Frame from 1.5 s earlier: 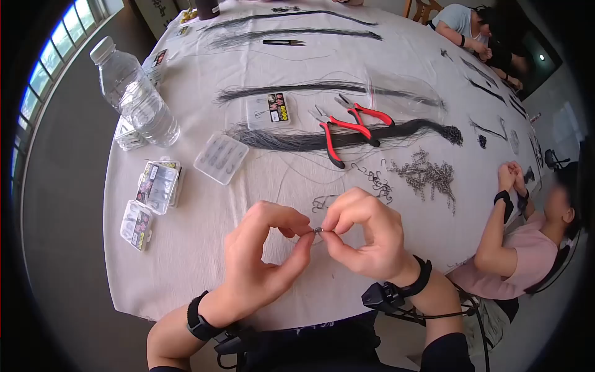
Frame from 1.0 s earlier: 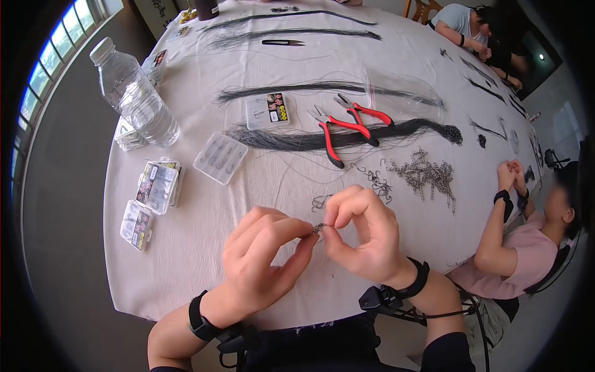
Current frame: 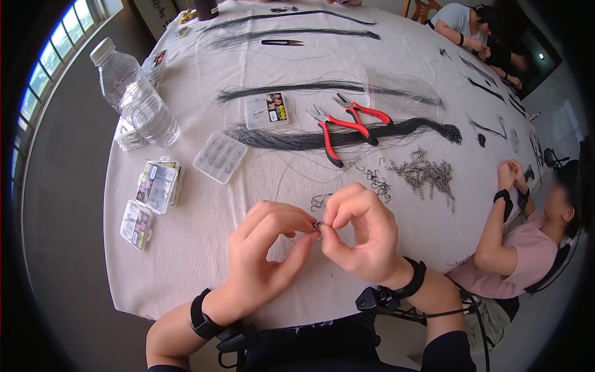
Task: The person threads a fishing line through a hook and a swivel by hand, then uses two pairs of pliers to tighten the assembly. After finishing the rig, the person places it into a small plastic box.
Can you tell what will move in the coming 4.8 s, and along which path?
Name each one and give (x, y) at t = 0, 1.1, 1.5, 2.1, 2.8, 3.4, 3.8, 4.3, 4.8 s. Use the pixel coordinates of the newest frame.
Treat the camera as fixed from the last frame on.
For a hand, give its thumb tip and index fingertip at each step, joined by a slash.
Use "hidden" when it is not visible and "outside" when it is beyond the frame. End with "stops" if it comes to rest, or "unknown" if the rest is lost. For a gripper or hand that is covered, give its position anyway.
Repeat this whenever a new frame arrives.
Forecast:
small metal swivel: (316, 226) (312, 228) (313, 226) (315, 223) (313, 222) (306, 218) (302, 219) (302, 225) (303, 230)
left hand: (311, 233)/(304, 222) (302, 232)/(302, 225) (302, 235)/(304, 226) (306, 233)/(303, 227) (310, 234)/(308, 218) (305, 229)/(303, 215) (296, 229)/(301, 217) (284, 226)/(303, 224) (289, 229)/(304, 228)
right hand: (321, 229)/(335, 222) (318, 231)/(335, 231) (320, 227)/(335, 230) (318, 225)/(335, 221) (321, 218)/(330, 211) (314, 214)/(317, 215) (319, 212)/(323, 226) (326, 227)/(306, 209) (321, 232)/(312, 219)

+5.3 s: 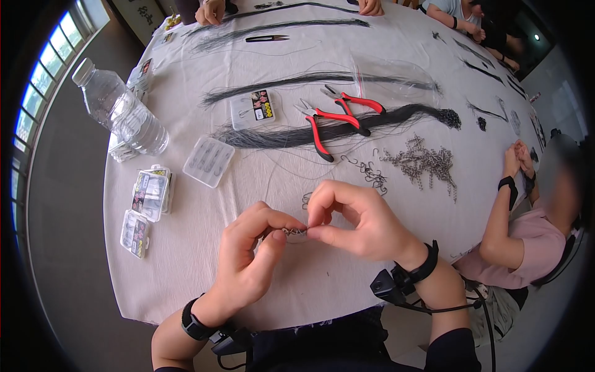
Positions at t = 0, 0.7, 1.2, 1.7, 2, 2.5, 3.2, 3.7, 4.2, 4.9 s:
small metal swivel: (293, 232) (292, 230) (293, 230) (298, 222) (286, 208) (287, 215) (290, 217) (274, 205) (281, 210) (294, 216)
thin dark fishing line strand: (271, 187) (311, 223) (313, 222) (321, 206) (314, 204) (302, 236) (297, 241) (305, 240) stops
left hand: (278, 235)/(295, 229) (277, 231)/(294, 231) (274, 233)/(293, 231) (287, 229)/(297, 223) (285, 218)/(288, 206) (289, 223)/(281, 212) (287, 224)/(283, 210) (277, 216)/(273, 206) (284, 220)/(282, 210) (290, 227)/(289, 216)
right hand: (310, 234)/(314, 224) (318, 225)/(323, 209) (323, 224)/(329, 207) (335, 202)/(358, 181) (331, 202)/(358, 183) (306, 227)/(319, 212) (305, 228)/(311, 215) (324, 203)/(326, 199) (324, 213)/(322, 213) (311, 218)/(311, 215)

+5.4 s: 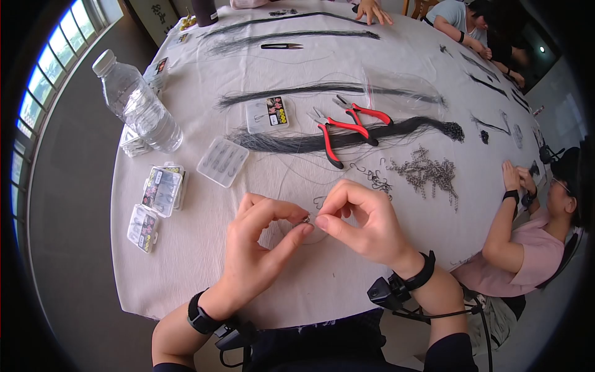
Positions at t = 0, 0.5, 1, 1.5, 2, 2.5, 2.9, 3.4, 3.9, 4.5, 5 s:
small metal swivel: (306, 219) (305, 216) (307, 221) (307, 227) (307, 230) (313, 232) (294, 237) (289, 237) (299, 227) (304, 230) (304, 223)
left hand: (304, 229)/(300, 218) (305, 227)/(304, 212) (306, 230)/(305, 215) (302, 235)/(306, 228) (304, 236)/(306, 229) (308, 234)/(309, 227) (309, 240)/(310, 232) (305, 237)/(304, 230) (300, 227)/(298, 226) (309, 235)/(308, 228) (295, 220)/(295, 218)
right hand: (320, 220)/(324, 218) (319, 225)/(322, 224) (320, 222)/(324, 222) (316, 225)/(319, 218) (324, 228)/(322, 223) (322, 226)/(321, 221) (319, 227)/(320, 223) (318, 229)/(318, 222) (319, 222)/(322, 219) (318, 226)/(317, 224) (316, 232)/(307, 219)

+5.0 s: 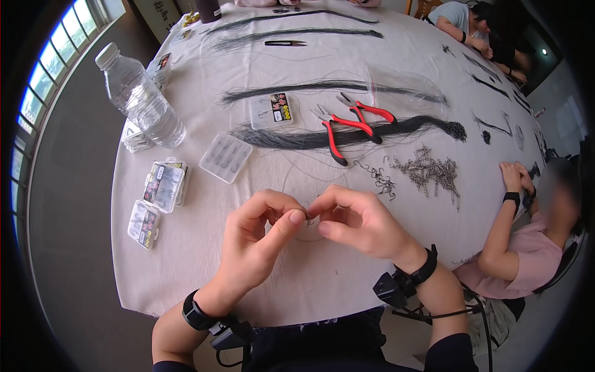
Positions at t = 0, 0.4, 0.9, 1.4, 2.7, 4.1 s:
small metal swivel: (309, 219) (307, 219) (300, 214) (291, 220) (291, 229) (304, 217)
right hand: (320, 228)/(311, 215) (315, 225)/(307, 218) (326, 219)/(333, 218) (325, 225)/(330, 223) (324, 221)/(324, 217) (326, 215)/(325, 210)

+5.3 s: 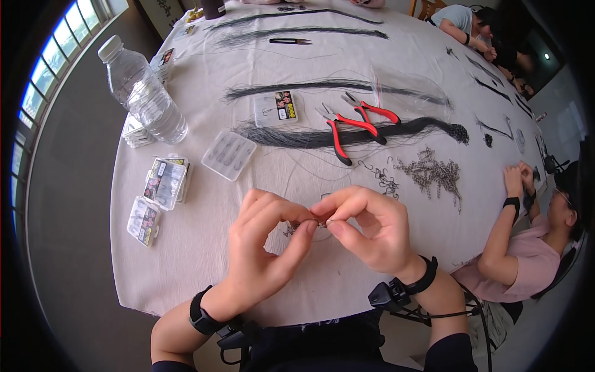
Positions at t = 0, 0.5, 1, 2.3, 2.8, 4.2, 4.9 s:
small metal swivel: (294, 229) (298, 231) (297, 222) (298, 230) (297, 230) (309, 223) (317, 221)
thin dark fishing line strand: (322, 237) (324, 235) (320, 237) (323, 236) (324, 236) (330, 209) (327, 208)
left hand: (308, 225)/(309, 221) (310, 227)/(312, 223) (313, 224)/(310, 219) (310, 231)/(314, 222) (309, 229)/(313, 222) (315, 227)/(320, 211) (309, 227)/(311, 217)
right hand: (331, 225)/(330, 221) (330, 220)/(334, 217) (325, 227)/(332, 221) (331, 226)/(335, 212) (332, 225)/(333, 221) (339, 204)/(335, 200) (330, 210)/(322, 207)

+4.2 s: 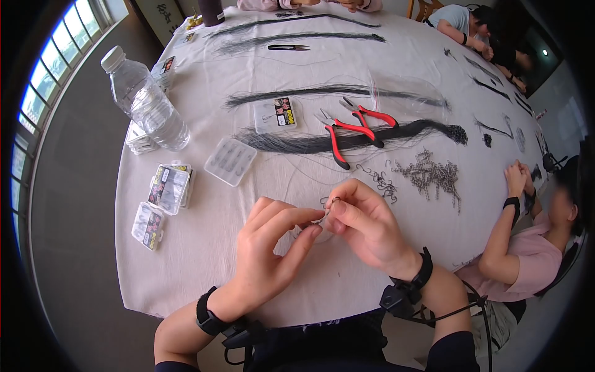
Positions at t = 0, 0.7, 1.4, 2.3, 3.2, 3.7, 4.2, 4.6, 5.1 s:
small metal swivel: (308, 225) (315, 223) (311, 224) (312, 224) (312, 223) (312, 226) (319, 221) (306, 207) (307, 208)
thin dark fishing line strand: (328, 212) (324, 211) (317, 216) (319, 216) (318, 216) (321, 219) (329, 212) (326, 221) (310, 240)
left hand: (314, 229)/(318, 214) (308, 230)/(309, 220) (308, 229)/(304, 225) (307, 229)/(304, 225) (307, 229)/(303, 223) (302, 231)/(300, 227) (316, 235)/(311, 220) (305, 222)/(298, 215) (304, 222)/(298, 213)
right hand: (336, 207)/(332, 203) (328, 212)/(320, 210) (323, 219)/(317, 216) (323, 218)/(319, 215) (323, 218)/(318, 215) (323, 223)/(317, 218) (338, 209)/(330, 206) (336, 214)/(332, 209) (327, 220)/(320, 210)

